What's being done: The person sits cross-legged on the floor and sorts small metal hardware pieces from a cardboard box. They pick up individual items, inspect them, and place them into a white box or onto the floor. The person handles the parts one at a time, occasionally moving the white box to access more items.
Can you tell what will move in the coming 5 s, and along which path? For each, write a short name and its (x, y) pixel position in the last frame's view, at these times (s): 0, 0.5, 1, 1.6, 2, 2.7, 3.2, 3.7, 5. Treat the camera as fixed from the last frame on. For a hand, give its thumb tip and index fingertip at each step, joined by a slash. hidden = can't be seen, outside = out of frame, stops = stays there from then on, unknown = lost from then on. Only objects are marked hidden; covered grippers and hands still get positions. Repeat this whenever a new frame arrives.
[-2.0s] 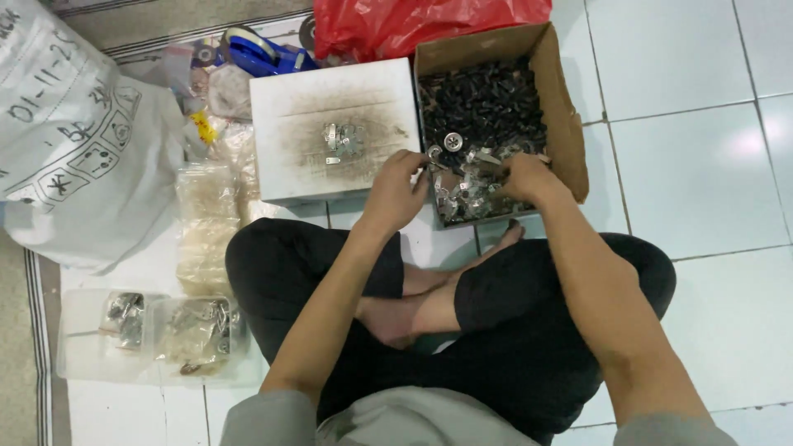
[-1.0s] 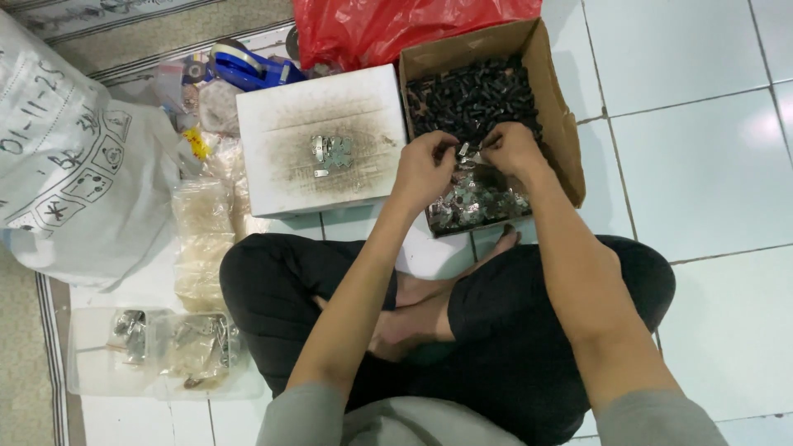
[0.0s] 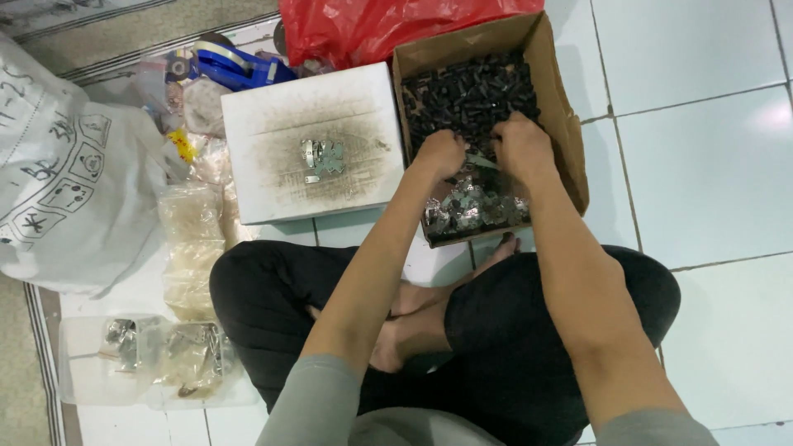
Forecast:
handful of small silver metal plates: hidden hidden hidden (471, 147) (470, 148) (469, 150) (462, 144) (453, 162) (479, 162)
left hand: (462, 138)/(456, 143) (459, 153)/(461, 158) (476, 128)/(473, 129) (466, 124)/(473, 135) (476, 138)/(472, 149) (475, 134)/(478, 141) (464, 123)/(466, 133) (450, 150)/(456, 156) (470, 139)/(496, 142)
right hand: (497, 142)/(496, 142) (514, 138)/(514, 137) (505, 147)/(507, 149) (503, 126)/(508, 121) (503, 143)/(501, 137) (515, 122)/(515, 117) (529, 149)/(529, 151) (503, 156)/(518, 142) (502, 133)/(510, 139)

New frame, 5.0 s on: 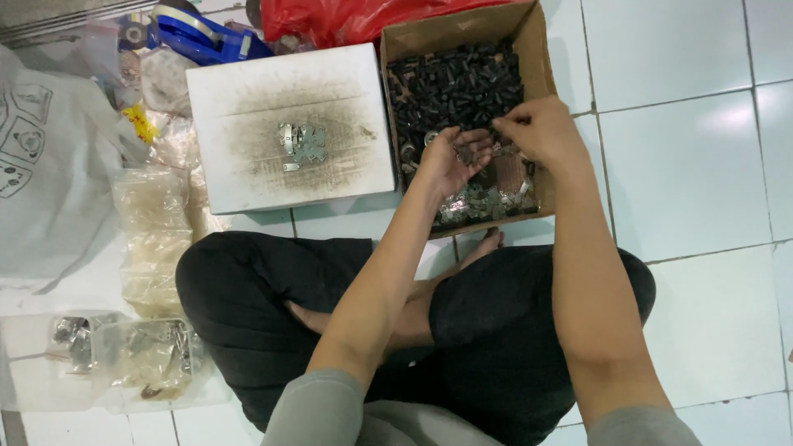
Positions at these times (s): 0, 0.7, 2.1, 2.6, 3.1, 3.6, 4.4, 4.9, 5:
handful of small silver metal plates: (467, 154) (456, 156) (454, 157) (449, 160) (478, 173) (478, 172) (473, 172) stops
left hand: (459, 129)/(485, 133) (442, 133)/(474, 133) (452, 137)/(463, 142) (451, 140)/(461, 147) (475, 169)/(474, 166) (477, 172)/(476, 170) (475, 167)/(473, 172) stops
right hand: (496, 125)/(502, 132) (526, 152)/(529, 158) (459, 198)/(485, 181) (483, 179)/(487, 169) (481, 177)/(485, 168) (480, 174)/(484, 167) (483, 179)/(483, 164) (486, 172)/(480, 160) (477, 175)/(477, 160)

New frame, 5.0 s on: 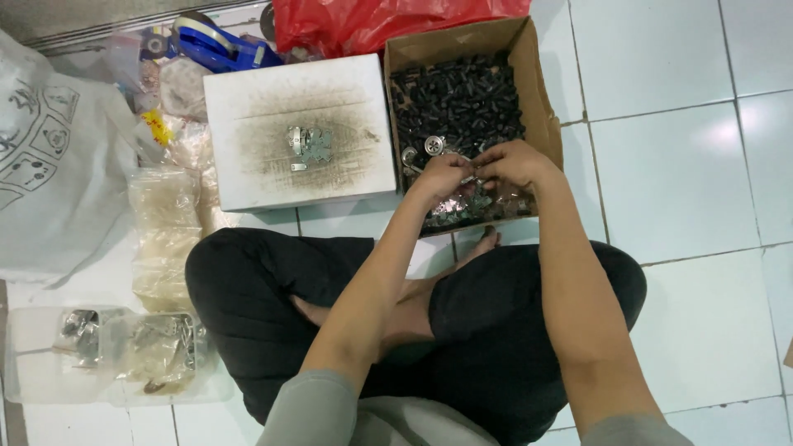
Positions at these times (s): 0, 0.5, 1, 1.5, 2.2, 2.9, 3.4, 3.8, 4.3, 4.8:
handful of small silver metal plates: (471, 170) (400, 139) (327, 134) (314, 147) stops
small clear plastic bag: hidden hidden hidden hidden hidden (218, 168) (174, 173) (229, 207) (273, 206) (321, 210)
left hand: (476, 168)/(474, 172) (395, 145)/(396, 133) (300, 140)/(305, 127) (284, 179)/(274, 145) (244, 185)/(242, 161) (231, 167)/(214, 161) (165, 164)/(164, 161) (216, 203)/(209, 213) (194, 188)/(189, 195) (281, 207)/(281, 200)
right hand: (474, 176)/(474, 163) (401, 142)/(405, 133) (343, 126)/(332, 116) (348, 160)/(344, 123) (343, 160)/(339, 141) (334, 159)/(327, 149) (339, 166)/(332, 150) (289, 186)/(280, 191) (338, 199)/(334, 199) (365, 216)/(364, 209)

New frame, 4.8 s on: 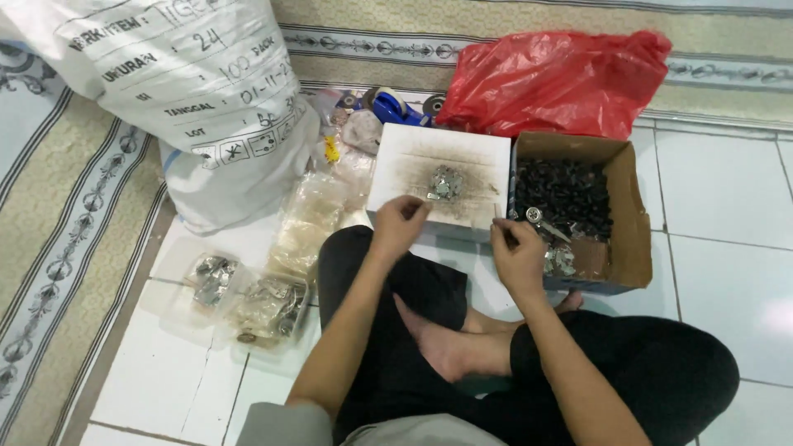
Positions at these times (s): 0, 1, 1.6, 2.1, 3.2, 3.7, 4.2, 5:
small clear plastic bag: (460, 216) (482, 226) (477, 239) (475, 239) (404, 184) (414, 175) (419, 164) (412, 159)
left hand: (430, 206)/(425, 205) (483, 231)/(483, 233) (484, 240)/(485, 246) (471, 241)/(473, 230) (421, 187)/(407, 166) (430, 177)/(417, 156) (426, 170)/(418, 147) (424, 161)/(414, 140)
right hand: (496, 225)/(495, 221) (489, 235)/(483, 231) (475, 239)/(481, 232) (481, 247)/(480, 240) (439, 181)/(452, 162) (442, 184)/(440, 179) (452, 157)/(451, 149) (451, 163)/(462, 148)

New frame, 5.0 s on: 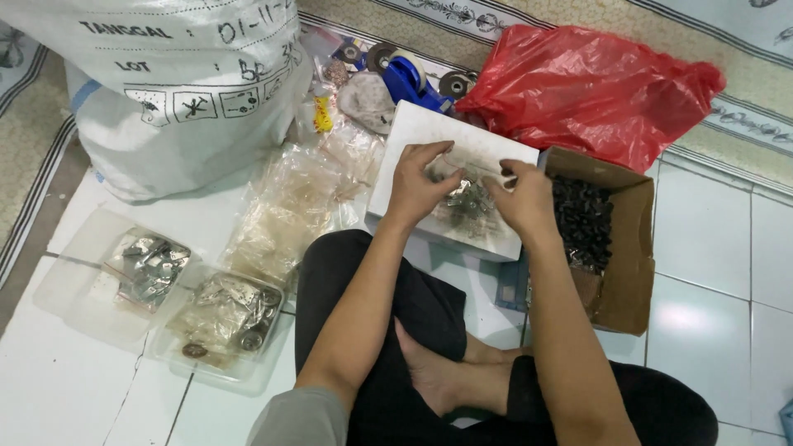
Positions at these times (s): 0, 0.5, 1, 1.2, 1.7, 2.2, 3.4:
small clear plastic bag: (446, 170) (447, 169) (451, 169) (448, 171) (433, 166) (441, 167) (426, 161)
pinch of small metal plates: hidden hidden (482, 154) (462, 158) (427, 170) (433, 172) (421, 163)
left hand: (463, 176)/(452, 145) (465, 177)/(454, 148) (466, 184)/(457, 153) (465, 184)/(457, 152) (455, 172)/(443, 143) (461, 176)/(448, 147) (449, 161)/(434, 136)
right hand: (489, 181)/(502, 164) (460, 187)/(461, 189) (481, 162)/(489, 152) (470, 165)/(470, 155) (442, 205)/(451, 172) (464, 176)/(460, 175) (456, 179)/(452, 173)

